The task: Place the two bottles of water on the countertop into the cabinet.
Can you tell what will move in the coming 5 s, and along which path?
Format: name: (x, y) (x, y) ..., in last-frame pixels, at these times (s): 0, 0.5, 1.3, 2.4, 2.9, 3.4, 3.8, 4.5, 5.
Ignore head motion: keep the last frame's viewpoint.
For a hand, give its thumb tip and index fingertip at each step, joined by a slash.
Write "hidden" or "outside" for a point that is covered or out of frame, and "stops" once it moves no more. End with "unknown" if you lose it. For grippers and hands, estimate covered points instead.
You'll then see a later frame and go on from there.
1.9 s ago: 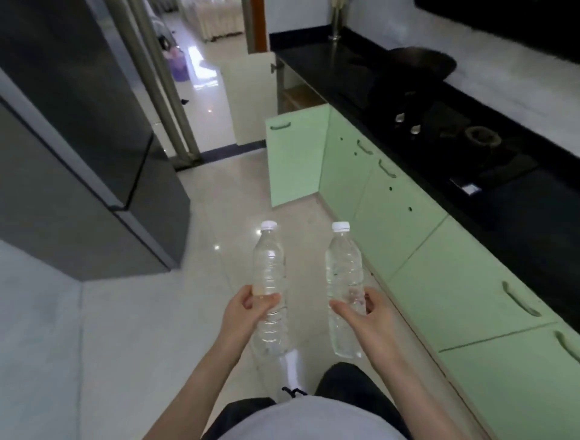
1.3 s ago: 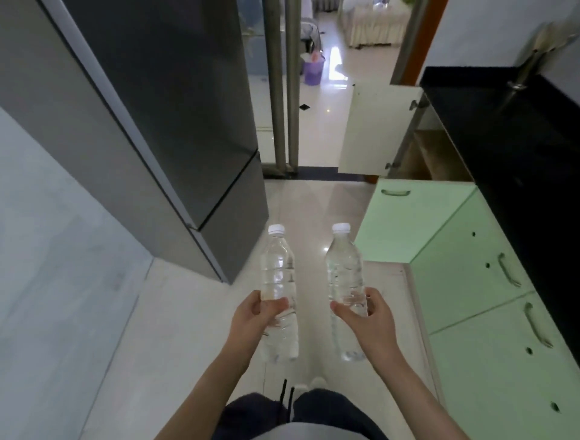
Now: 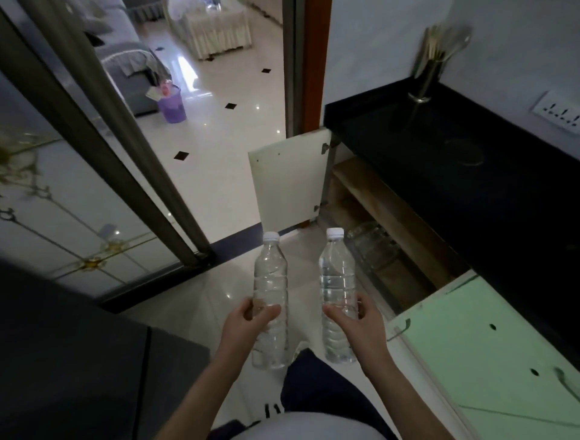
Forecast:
clear water bottle with white cap: (271, 300) (297, 203) (325, 196) (344, 226) (347, 226) (350, 224) stops
clear square-shouldered water bottle with white cap: (338, 295) (353, 206) (354, 203) (371, 258) (370, 259) (368, 255) (372, 260) (376, 264) (385, 265)
left hand: (278, 309)/(274, 303) (302, 204)/(299, 205) (328, 195)/(325, 197) (347, 228)/(342, 228) (347, 228)/(345, 226) (350, 225)/(351, 222) (356, 228)/(355, 221) (366, 256)/(375, 253) (367, 256)/(374, 254)
right hand: (324, 309)/(337, 299) (341, 218)/(352, 219) (343, 213)/(353, 215) (367, 258)/(371, 261) (366, 260)/(370, 263) (365, 256)/(368, 258) (368, 260)/(372, 264) (376, 261)/(376, 269) (385, 265)/(390, 269)

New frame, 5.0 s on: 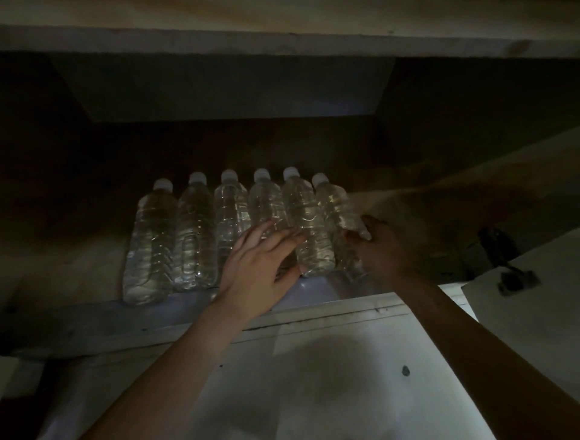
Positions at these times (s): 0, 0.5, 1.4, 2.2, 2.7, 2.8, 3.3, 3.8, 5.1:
left hand: (303, 264)/(300, 236) (317, 318)/(311, 273) unknown
right hand: (340, 227)/(348, 226) (410, 291)/(413, 259) unknown

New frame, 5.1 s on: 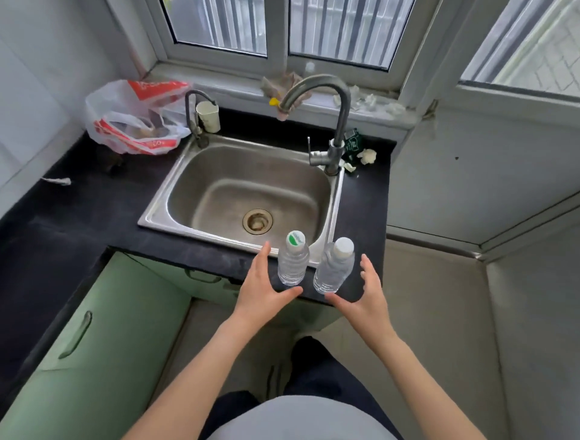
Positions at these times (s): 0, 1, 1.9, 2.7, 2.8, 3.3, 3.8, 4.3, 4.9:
clear water bottle with green-marked cap: (293, 259) (177, 304) hidden hidden hidden hidden hidden hidden hidden
clear square-shouldered water bottle with white cap: (333, 267) (244, 231) outside hidden hidden hidden hidden hidden hidden
left hand: (301, 290)/(267, 242) (212, 304)/(184, 300) outside unknown
right hand: (326, 295)/(362, 255) (247, 262)/(241, 244) outside unknown

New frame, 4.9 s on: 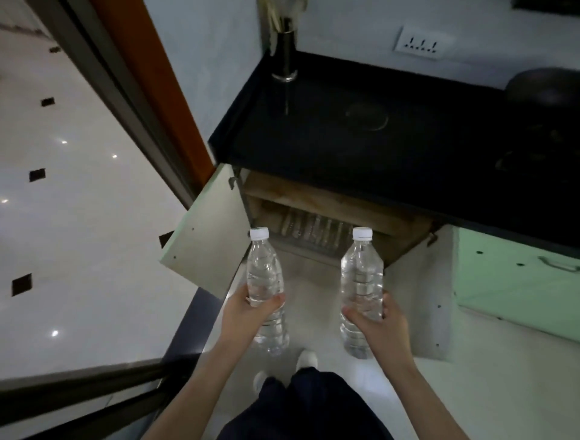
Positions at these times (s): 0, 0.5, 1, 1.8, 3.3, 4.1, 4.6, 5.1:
clear water bottle with green-marked cap: (266, 291) (304, 234) (289, 234) (287, 228) (291, 224) stops
clear square-shouldered water bottle with white cap: (362, 292) (362, 233) (314, 235) (304, 237) (303, 234) (302, 224) stops
left hand: (281, 297)/(271, 292) (308, 259)/(300, 253) (296, 248)/(292, 245) (294, 226)/(291, 229) (298, 233)/(294, 221) (299, 230)/(294, 216) (297, 230)/(294, 217) (291, 234)/(290, 224)
right hand: (346, 310)/(359, 299) (347, 265)/(358, 255) (310, 255)/(318, 247) (306, 241)/(310, 239) (307, 236)/(309, 235) (303, 224)/(305, 226) (304, 225)/(306, 219) (307, 234)/(314, 226)

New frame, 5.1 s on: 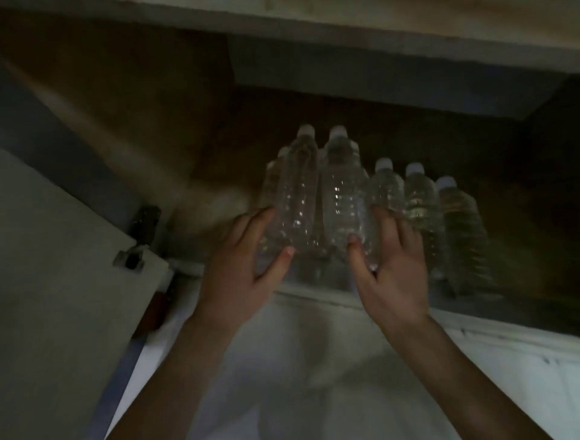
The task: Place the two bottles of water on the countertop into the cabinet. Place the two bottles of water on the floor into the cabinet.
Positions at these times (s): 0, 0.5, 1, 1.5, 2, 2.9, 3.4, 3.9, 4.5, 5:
clear water bottle with green-marked cap: (295, 193) (327, 157) (327, 157) hidden hidden hidden hidden hidden hidden hidden
clear square-shouldered water bottle with white cap: (345, 194) (396, 173) (396, 173) hidden hidden hidden hidden hidden hidden hidden
right hand: (354, 236)/(373, 206) outside unknown

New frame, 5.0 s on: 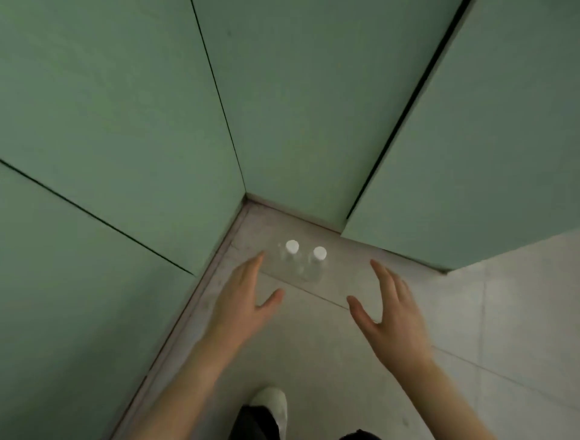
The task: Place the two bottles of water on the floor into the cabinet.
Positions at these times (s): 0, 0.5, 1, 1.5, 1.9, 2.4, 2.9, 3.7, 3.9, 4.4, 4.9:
clear water bottle with white cap: (289, 259) (289, 259) (289, 260) (281, 331) hidden hidden hidden hidden hidden hidden hidden
clear water bottle with white cap: (314, 266) (314, 266) (317, 263) (328, 328) hidden hidden hidden hidden hidden hidden hidden
left hand: (282, 288)/(260, 253) (296, 283)/(279, 251) (296, 275)/(287, 255) (295, 356)/(283, 334) unknown
right hand: (350, 297)/(372, 262) (312, 285)/(328, 259) (304, 276)/(318, 255) (319, 355)/(332, 331) unknown

